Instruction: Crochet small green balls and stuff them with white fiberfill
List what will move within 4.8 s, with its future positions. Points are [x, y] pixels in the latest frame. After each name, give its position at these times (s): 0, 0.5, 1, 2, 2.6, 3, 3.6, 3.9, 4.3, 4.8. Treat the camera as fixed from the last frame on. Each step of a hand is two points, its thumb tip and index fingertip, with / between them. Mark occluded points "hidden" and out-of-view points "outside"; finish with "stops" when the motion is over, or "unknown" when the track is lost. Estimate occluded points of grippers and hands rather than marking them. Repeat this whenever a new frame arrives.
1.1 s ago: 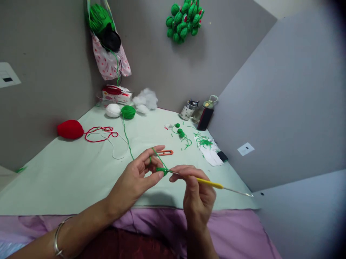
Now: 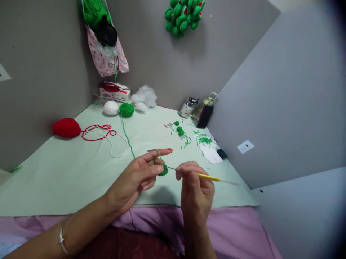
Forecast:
yellow-handled crochet hook: [205, 176] [205, 173] [202, 191] [200, 172] [204, 198] [205, 190] [207, 186] [199, 191] [205, 179] [204, 174]
left hand: [169, 166]/[172, 152] [168, 172]/[171, 154] [168, 169]/[172, 156] [168, 172]/[173, 159] [161, 173]/[168, 158] [164, 175]/[170, 159] [168, 170]/[171, 154] [172, 175]/[171, 154] [169, 173]/[172, 160] [168, 175]/[172, 159]
right hand: [187, 170]/[178, 171] [190, 169]/[179, 172] [180, 178]/[171, 173] [188, 169]/[179, 171] [179, 184]/[170, 181] [182, 180]/[173, 179] [186, 178]/[176, 176] [175, 178]/[167, 173] [188, 174]/[180, 175] [191, 171]/[179, 172]

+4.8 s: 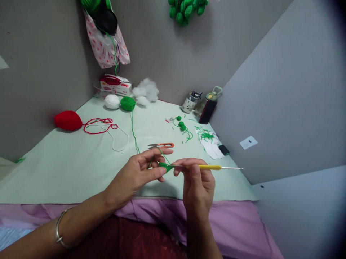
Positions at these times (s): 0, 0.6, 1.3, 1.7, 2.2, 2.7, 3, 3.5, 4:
yellow-handled crochet hook: [207, 167] [210, 174] [197, 174] [206, 174] [205, 174] [207, 172] [201, 166] [183, 201] [179, 199]
left hand: [170, 168]/[175, 152] [171, 164]/[175, 147] [171, 166]/[175, 152] [167, 166]/[171, 150] [170, 165]/[172, 147] [168, 160]/[172, 150] [169, 166]/[173, 151] [172, 169]/[172, 150] [172, 165]/[173, 149]
right hand: [193, 164]/[181, 165] [191, 167]/[181, 166] [182, 165]/[176, 164] [186, 169]/[177, 166] [187, 167]/[179, 166] [187, 166]/[180, 163] [187, 162]/[177, 162] [174, 177]/[168, 169] [172, 174]/[167, 167]

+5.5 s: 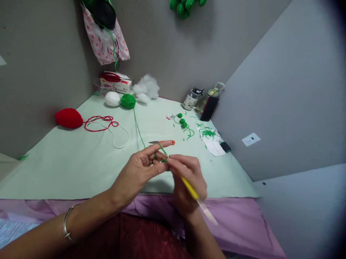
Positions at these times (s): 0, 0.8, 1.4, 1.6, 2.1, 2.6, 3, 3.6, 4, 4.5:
yellow-handled crochet hook: [190, 189] [203, 167] [201, 168] [202, 168] [207, 180] [200, 188] [200, 169] [198, 172] [198, 167] [202, 164]
small green crochet piece: [165, 163] [166, 165] [168, 167] [167, 166] [165, 163] [165, 163] [165, 166] [167, 166] [167, 171] [167, 167]
left hand: [173, 163]/[173, 144] [171, 161]/[174, 143] [173, 166]/[175, 152] [171, 164]/[174, 153] [170, 162]/[171, 149] [169, 161]/[169, 148] [170, 162]/[173, 146] [173, 167]/[174, 148] [174, 172]/[174, 146] [170, 165]/[174, 149]
right hand: [174, 167]/[167, 162] [187, 160]/[179, 160] [184, 163]/[178, 163] [186, 163]/[179, 162] [186, 169]/[178, 166] [182, 173]/[175, 167] [187, 163]/[181, 162] [179, 164]/[173, 162] [180, 162]/[176, 162] [188, 160]/[184, 162]

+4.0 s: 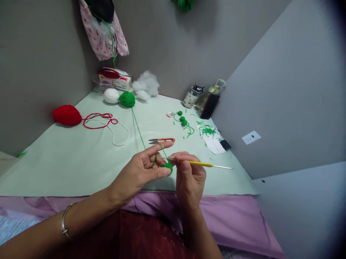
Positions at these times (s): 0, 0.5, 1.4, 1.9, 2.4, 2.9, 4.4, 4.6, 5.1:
yellow-handled crochet hook: [199, 164] [203, 161] [200, 190] [208, 171] [205, 169] [202, 168] [199, 156] [205, 160] [206, 174]
small green crochet piece: [168, 168] [167, 164] [170, 168] [164, 163] [167, 164] [169, 165] [165, 163] [164, 162] [162, 158]
left hand: [175, 169]/[174, 143] [171, 162]/[174, 146] [173, 161]/[174, 144] [168, 161]/[171, 142] [170, 161]/[174, 149] [171, 162]/[175, 150] [169, 161]/[172, 147] [167, 161]/[171, 146] [168, 157]/[171, 144]
right hand: [181, 160]/[177, 159] [189, 158]/[185, 159] [180, 170]/[173, 166] [187, 162]/[181, 162] [184, 161]/[178, 161] [182, 161]/[177, 160] [190, 154]/[182, 157] [188, 158]/[181, 159] [182, 164]/[176, 161]

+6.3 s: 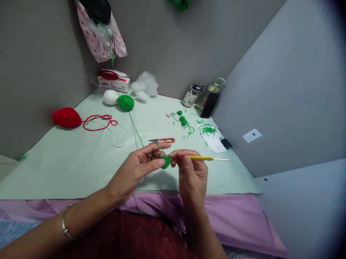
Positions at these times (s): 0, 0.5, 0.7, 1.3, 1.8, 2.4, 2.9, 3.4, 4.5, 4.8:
yellow-handled crochet hook: [200, 158] [204, 161] [198, 180] [197, 167] [195, 160] [175, 190] [203, 164] [197, 158] [196, 177] [187, 175]
small green crochet piece: [166, 162] [163, 163] [161, 161] [161, 159] [163, 164] [160, 169] [158, 158] [164, 164] [159, 163] [155, 166]
left hand: [169, 159]/[172, 144] [166, 159]/[169, 147] [167, 160]/[169, 145] [168, 161]/[171, 143] [169, 165]/[171, 144] [166, 157]/[168, 145] [166, 156]/[169, 146] [166, 162]/[168, 145] [163, 164]/[167, 149] [158, 164]/[163, 150]
right hand: [184, 155]/[176, 155] [186, 158]/[177, 160] [174, 167]/[165, 163] [176, 160]/[170, 160] [181, 157]/[174, 160] [168, 165]/[162, 160] [182, 158]/[175, 156] [184, 155]/[176, 155] [177, 167]/[170, 165] [171, 166]/[165, 165]

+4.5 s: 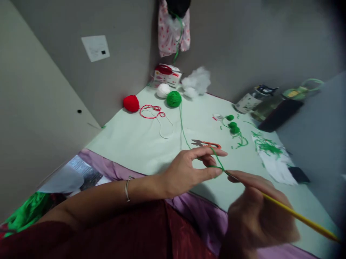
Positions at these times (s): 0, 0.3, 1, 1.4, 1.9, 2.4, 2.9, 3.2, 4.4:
yellow-handled crochet hook: [292, 212] [274, 201] [282, 200] [281, 199] [281, 199] [283, 198] [276, 191] [272, 195] [274, 194]
small green crochet piece: [217, 169] [211, 170] [215, 174] [216, 175] [216, 176] [218, 178] [219, 181] [219, 180] [222, 178]
left hand: [226, 173]/[230, 157] [219, 170]/[224, 156] [222, 174]/[227, 161] [222, 175]/[227, 161] [222, 175]/[226, 161] [224, 177]/[228, 164] [225, 180]/[229, 165] [226, 182]/[229, 161] [228, 179]/[225, 146]
right hand: [250, 184]/[241, 178] [240, 180]/[233, 175] [245, 179]/[237, 178] [245, 179]/[238, 177] [245, 180]/[237, 178] [248, 180]/[240, 180] [246, 178]/[239, 178] [241, 179]/[236, 178] [241, 178]/[238, 174]

